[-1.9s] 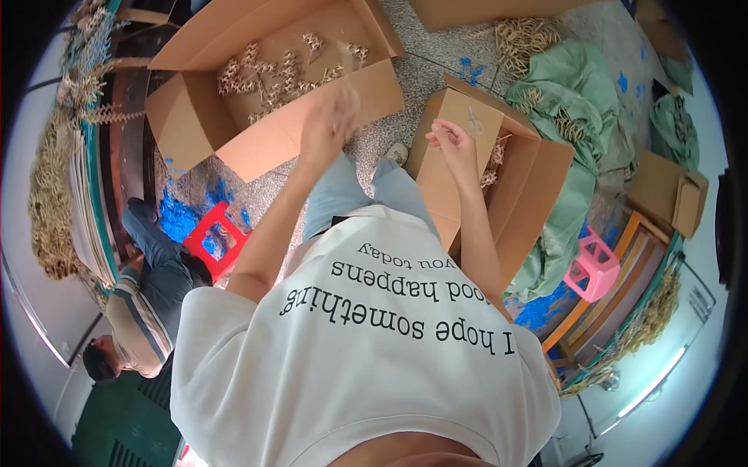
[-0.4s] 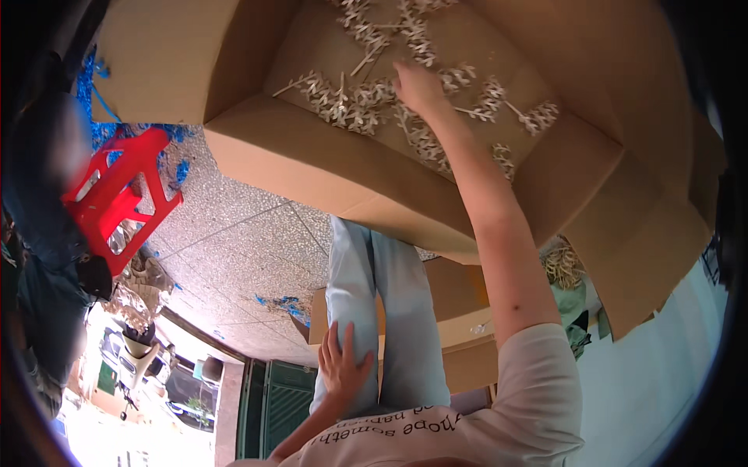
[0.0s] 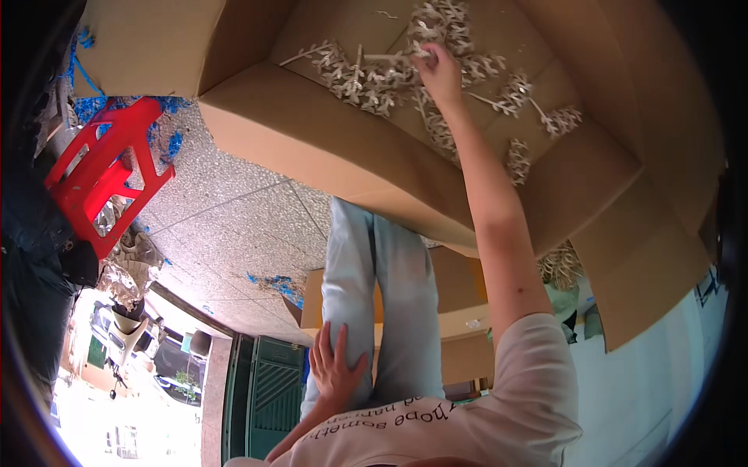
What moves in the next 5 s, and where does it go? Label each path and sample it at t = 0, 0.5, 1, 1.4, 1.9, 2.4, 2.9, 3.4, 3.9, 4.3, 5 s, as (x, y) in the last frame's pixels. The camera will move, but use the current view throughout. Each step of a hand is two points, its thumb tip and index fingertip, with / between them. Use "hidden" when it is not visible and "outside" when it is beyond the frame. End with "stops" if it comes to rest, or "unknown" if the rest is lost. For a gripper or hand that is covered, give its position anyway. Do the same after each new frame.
coiled gold leaf garland: (439, 33) (490, 248) (463, 391) (508, 460) outside outside outside (507, 441) (524, 402) (511, 369) (415, 406)
left hand: (363, 358)/(343, 329) (356, 329)/(354, 311) (473, 405)/(480, 384) (516, 457)/(515, 450) (513, 459)/(507, 456) outside (550, 457)/(543, 457) (593, 440)/(586, 446) (566, 395)/(565, 393) (547, 367)/(540, 367) (509, 274)/(504, 270)
right hand: (415, 62)/(425, 49) (525, 267)/(509, 272) (481, 376)/(470, 352) (519, 456)/(532, 458) outside outside outside (453, 434)/(455, 431) (475, 405)/(477, 404) (462, 377)/(464, 373) (399, 425)/(400, 422)

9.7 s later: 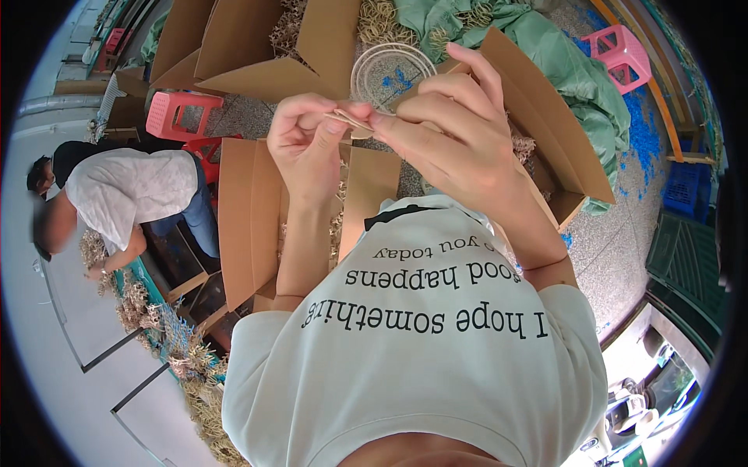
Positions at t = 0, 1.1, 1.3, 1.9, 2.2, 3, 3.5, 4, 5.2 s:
coiled gold leaf garland: (386, 93) (364, 114) (368, 110) (373, 112) (371, 120) (345, 116) (353, 121) (368, 131) (378, 127)
left hand: (334, 121)/(322, 101) (319, 123)/(315, 109) (321, 118)/(317, 106) (321, 121)/(314, 105) (322, 125)/(316, 107) (304, 100)/(285, 89) (295, 112)/(280, 92) (301, 114)/(302, 88) (343, 125)/(350, 115)
right hand: (390, 133)/(389, 119) (395, 150)/(384, 133) (404, 147)/(390, 133) (409, 155)/(391, 141) (407, 153)/(391, 141) (390, 130)/(392, 120) (400, 113)/(398, 100) (401, 113)/(393, 94) (417, 113)/(417, 106)

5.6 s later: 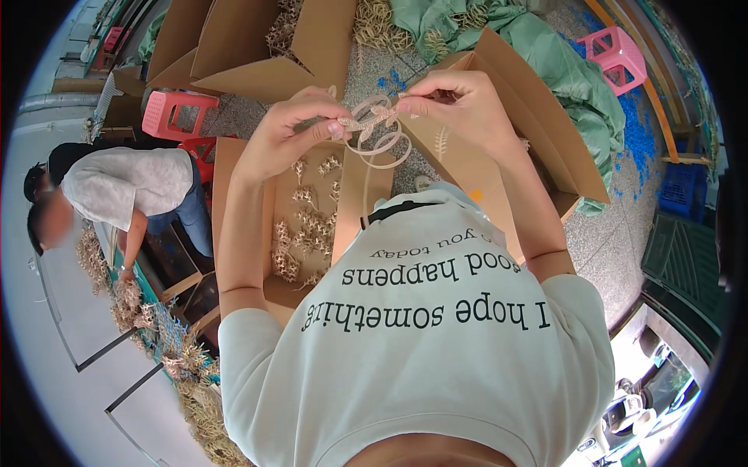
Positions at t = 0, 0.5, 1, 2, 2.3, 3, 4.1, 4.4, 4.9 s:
coiled gold leaf garland: (376, 126) (380, 150) (373, 133) (383, 150) (386, 144) (391, 142) (382, 147) (372, 141) (374, 141)
left hand: (339, 128)/(351, 119) (351, 129)/(360, 129) (348, 137)/(352, 131) (359, 159)/(373, 149) (360, 155)/(372, 147) (366, 146)/(375, 143) (354, 144)/(366, 139) (357, 161)/(364, 149) (353, 171)/(360, 154)
right hand: (407, 109)/(406, 101) (383, 129)/(387, 125) (412, 112)/(418, 118) (398, 140)/(398, 135) (406, 140)/(406, 130) (415, 102)/(404, 103) (394, 145)/(394, 142) (434, 107)/(421, 118) (432, 97)/(421, 96)

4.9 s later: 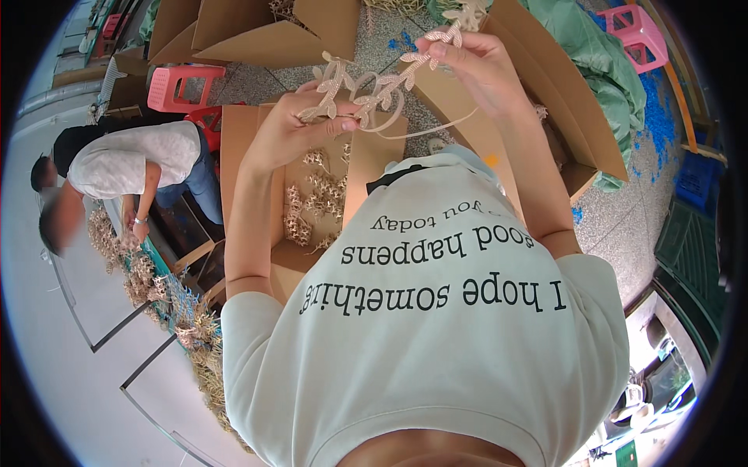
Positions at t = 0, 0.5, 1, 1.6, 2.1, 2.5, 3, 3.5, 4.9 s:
coiled gold leaf garland: (374, 96) (375, 107) (375, 87) (379, 76) (374, 82) (380, 56) (380, 69) (373, 93) (381, 72)
left hand: (351, 128)/(360, 110) (348, 154)/(362, 140) (353, 140)/(369, 113) (373, 119)/(377, 103) (370, 129)/(371, 117) (376, 97)/(384, 85) (376, 111)/(385, 100) (367, 128)/(373, 120) (373, 109)/(382, 92)
right hand: (437, 49)/(424, 48) (406, 56)/(386, 57) (394, 80)/(379, 49) (414, 41)/(399, 35) (396, 60)/(378, 56) (388, 75)/(391, 27) (426, 39)/(410, 26) (402, 67)/(382, 61) (398, 66)/(392, 37)

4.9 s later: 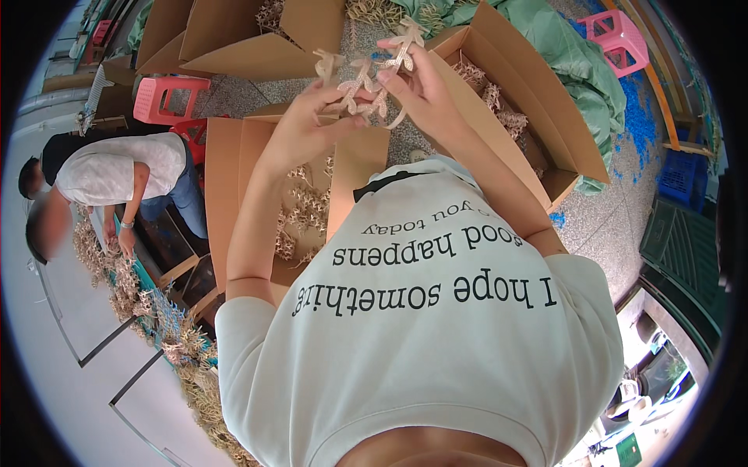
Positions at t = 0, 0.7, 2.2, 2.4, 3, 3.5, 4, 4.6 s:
coiled gold leaf garland: (369, 82) (376, 86) (356, 83) (357, 82) (361, 86) (358, 70) (365, 71) (369, 83)
left hand: (362, 118)/(371, 100) (367, 119)/(371, 111) (339, 143)/(347, 99) (370, 122)/(373, 103) (372, 128)/(378, 108) (329, 119)/(351, 87) (380, 106)/(378, 95) (383, 118)/(377, 104)
right hand: (386, 76)/(381, 48) (429, 45)/(421, 38) (374, 106)/(379, 33) (383, 90)/(378, 31) (397, 53)/(385, 45) (387, 81)/(378, 47) (399, 48)/(384, 25) (405, 31)/(392, 30)

